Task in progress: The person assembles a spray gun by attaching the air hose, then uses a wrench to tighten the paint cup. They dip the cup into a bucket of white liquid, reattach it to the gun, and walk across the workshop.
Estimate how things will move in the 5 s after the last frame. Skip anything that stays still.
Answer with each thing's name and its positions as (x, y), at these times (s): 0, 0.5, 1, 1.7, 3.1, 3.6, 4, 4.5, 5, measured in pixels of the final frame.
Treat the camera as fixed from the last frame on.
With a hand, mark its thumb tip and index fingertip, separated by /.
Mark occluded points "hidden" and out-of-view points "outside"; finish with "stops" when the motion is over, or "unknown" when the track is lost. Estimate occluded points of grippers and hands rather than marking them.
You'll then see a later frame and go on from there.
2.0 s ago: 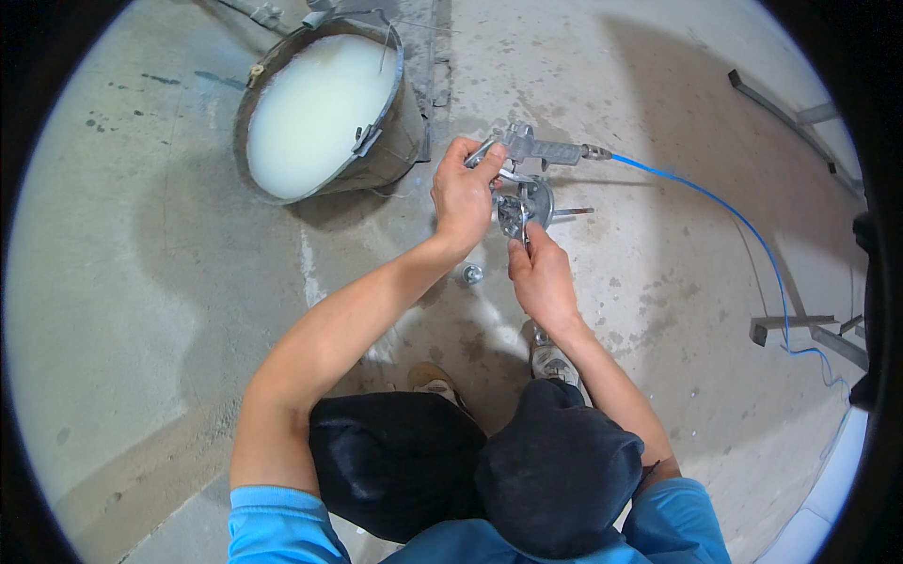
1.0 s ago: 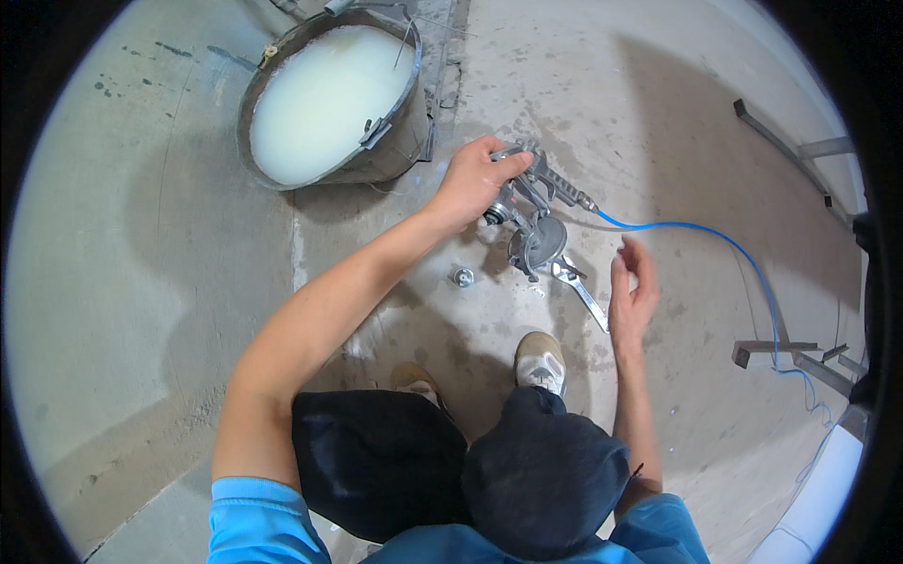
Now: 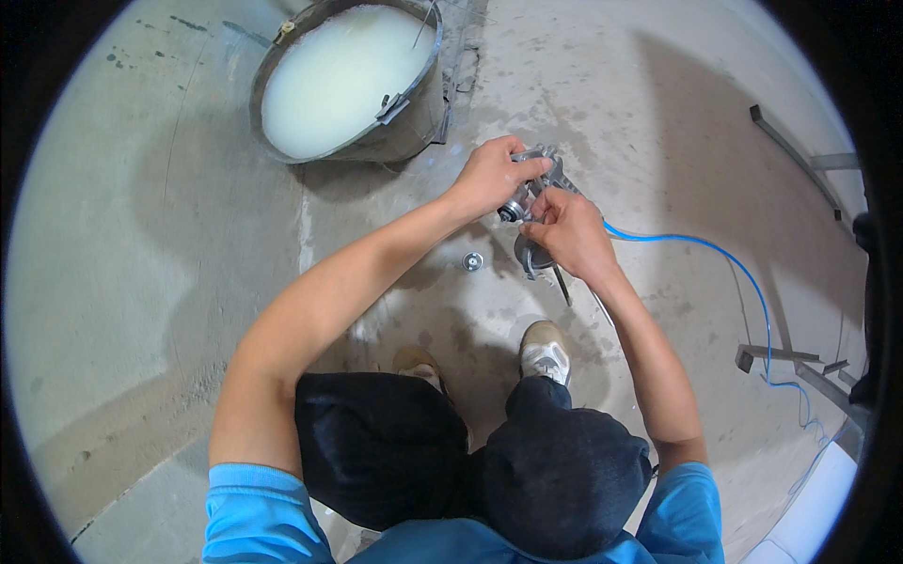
silver spray gun body: (539, 176) (529, 182) (531, 189) (527, 188) (532, 190) (534, 193) (531, 193) (527, 181) (504, 205)
round metal paint cup lid with siphon tube: (535, 250) (540, 250) (541, 256) (537, 254) (535, 257) (539, 263) (536, 256) (544, 251) (562, 239)
left hand: (548, 167)/(526, 172) (542, 161)/(525, 172) (545, 166)/(528, 177) (542, 166)/(527, 174) (543, 169)/(528, 177) (546, 171)/(534, 178) (543, 171)/(529, 180) (523, 159)/(519, 170) (499, 189)/(495, 197)
right hand: (528, 229)/(537, 216) (523, 223)/(538, 222) (526, 234)/(540, 225) (525, 230)/(548, 226) (524, 236)/(544, 229) (531, 232)/(550, 224) (531, 235)/(540, 229) (551, 256)/(566, 243) (565, 261)/(582, 247)

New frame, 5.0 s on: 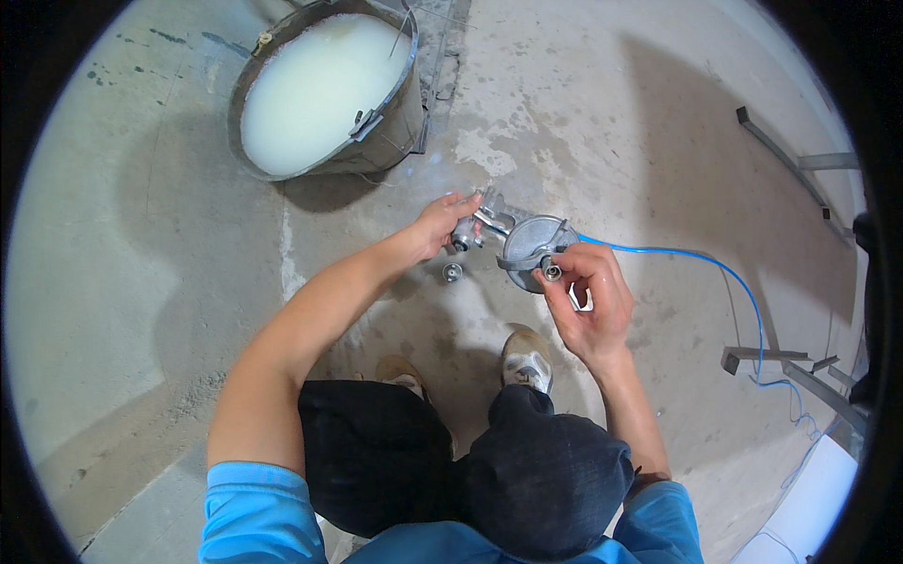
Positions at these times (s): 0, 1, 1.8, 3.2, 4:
round metal paint cup lid with siphon tube: (538, 254) (529, 214) (524, 220) (526, 224) (550, 161)
left hand: (478, 198)/(475, 206) (470, 237)/(456, 215) (470, 239)/(454, 213) (472, 224)/(457, 200) (558, 156)/(566, 163)
right hand: (541, 275)/(557, 262) (536, 236)/(561, 220) (527, 242)/(556, 226) (537, 235)/(564, 222) (550, 153)/(551, 164)

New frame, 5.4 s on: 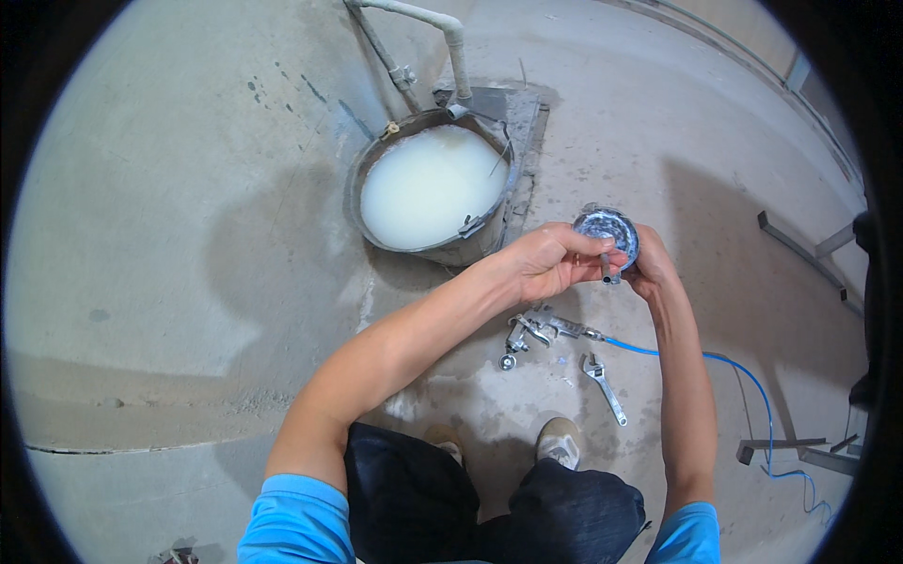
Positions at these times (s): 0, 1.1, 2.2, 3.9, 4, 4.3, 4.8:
round metal paint cup lid with siphon tube: (605, 240) (605, 267) (667, 285) (650, 274) (642, 281) (643, 274) (648, 270)
left hand: (606, 240)/(615, 245) (603, 290)/(616, 241) (533, 403)/(536, 378) (538, 388)/(535, 371) stops
right hand: (616, 222)/(609, 234) (629, 239)/(603, 246) (662, 284)/(671, 280) (648, 276)/(656, 262) (645, 277)/(653, 264) (649, 270)/(659, 256) (655, 265)/(665, 251)

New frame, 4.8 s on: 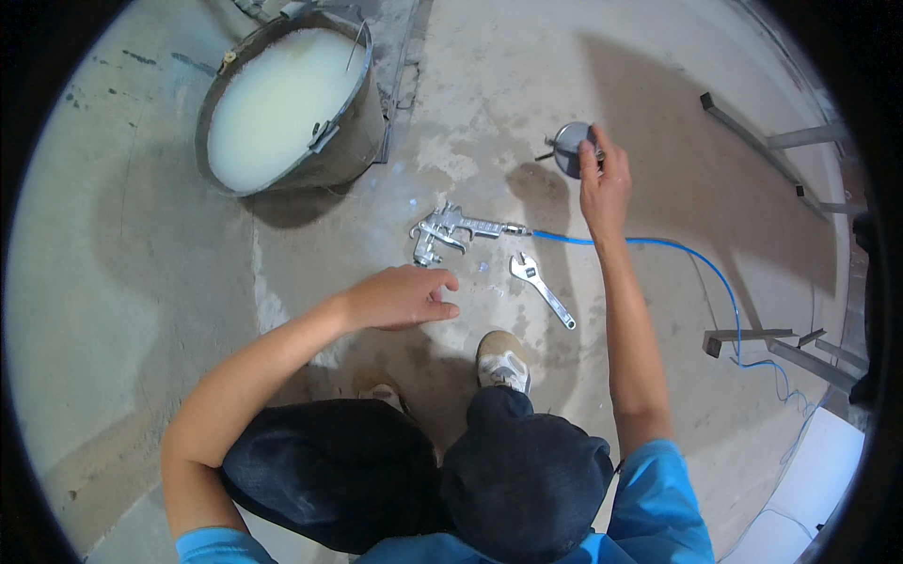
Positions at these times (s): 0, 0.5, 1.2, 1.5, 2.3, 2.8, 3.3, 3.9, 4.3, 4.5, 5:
round metal paint cup lid with siphon tube: (576, 149) (601, 169) (517, 195) (514, 141) (502, 70) (510, 68) (561, 86) (407, 164) (410, 114) (414, 69) hidden
left hand: (455, 313)/(448, 292) (459, 285)/(459, 264) (497, 221)/(509, 188) (540, 233)/(559, 195) (482, 242)/(519, 137) (491, 250)/(524, 129) (389, 204)/(401, 167) (402, 193)/(403, 175) (417, 156)/(409, 141) (418, 136)/(410, 121) unknown
right hand: (585, 143)/(595, 126) (621, 165)/(588, 158) (526, 184)/(496, 188) (562, 156)/(528, 155) (534, 90)/(507, 99) (544, 83)/(509, 96) (608, 67)/(547, 65) (389, 201)/(395, 116) (374, 137)/(390, 44) (344, 71)/outside unknown

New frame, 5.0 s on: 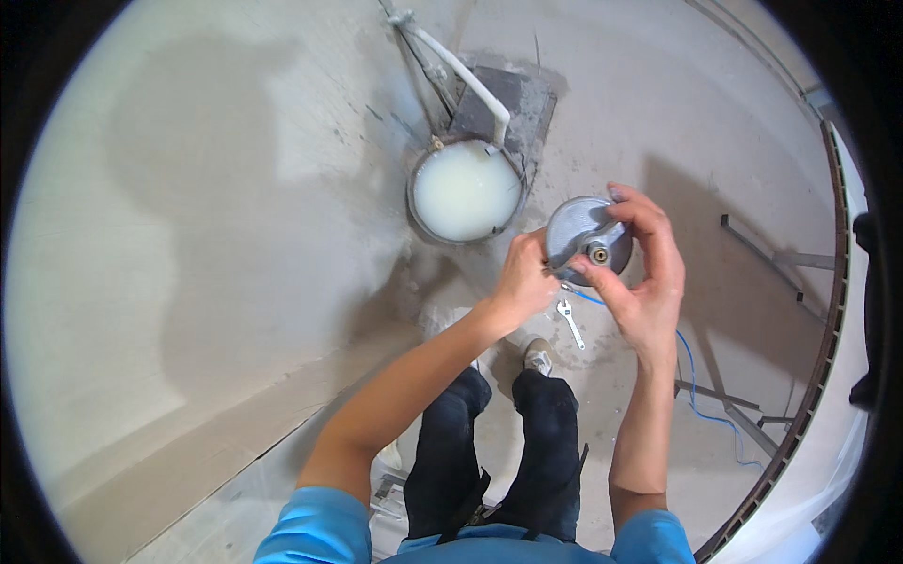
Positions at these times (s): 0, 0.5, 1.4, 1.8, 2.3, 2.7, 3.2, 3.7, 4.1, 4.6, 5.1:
round metal paint cup lid with siphon tube: (588, 240) hidden hidden hidden hidden hidden hidden (561, 213) (481, 182) (470, 180) (461, 178)

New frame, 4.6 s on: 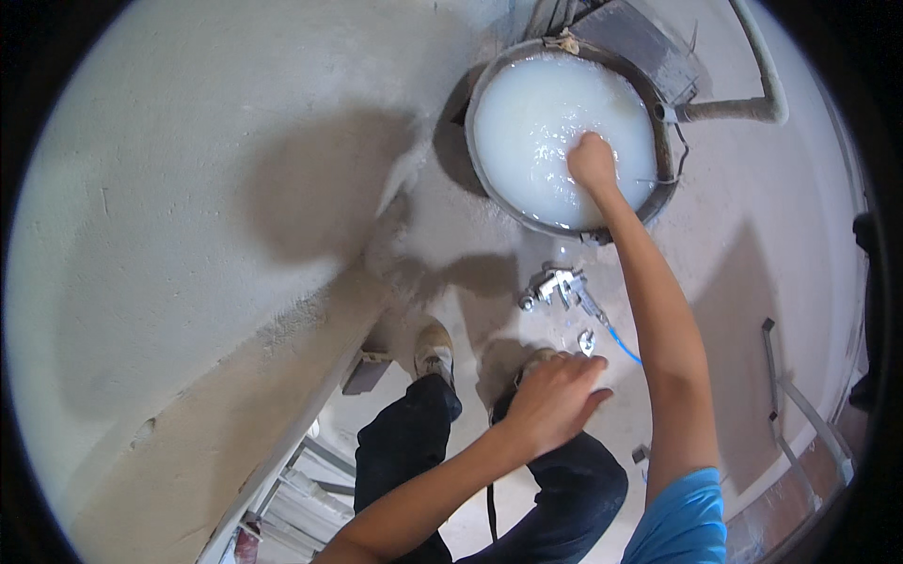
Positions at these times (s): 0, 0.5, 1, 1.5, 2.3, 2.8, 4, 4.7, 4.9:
round metal paint cup lid with siphon tube: (587, 131) (578, 121) (666, 115) (646, 131) (692, 110) (683, 104) (640, 340) (663, 356) (658, 350)
left hand: (600, 394)/(593, 369) (609, 368)/(615, 324) (579, 424)/(595, 389) (577, 431)/(592, 401) (587, 434)/(592, 416) (586, 432)/(591, 417) (581, 480)/(601, 499) (585, 485)/(598, 507) (587, 479)/(598, 493)
right hand: (571, 148)/(574, 145) (576, 124)/(585, 106) (688, 108)/(685, 88) (678, 118)/(662, 99) (713, 115)/(667, 99) (680, 108)/(647, 94) (677, 273)/(628, 250) (699, 263)/(643, 251) (696, 262)/(637, 247)

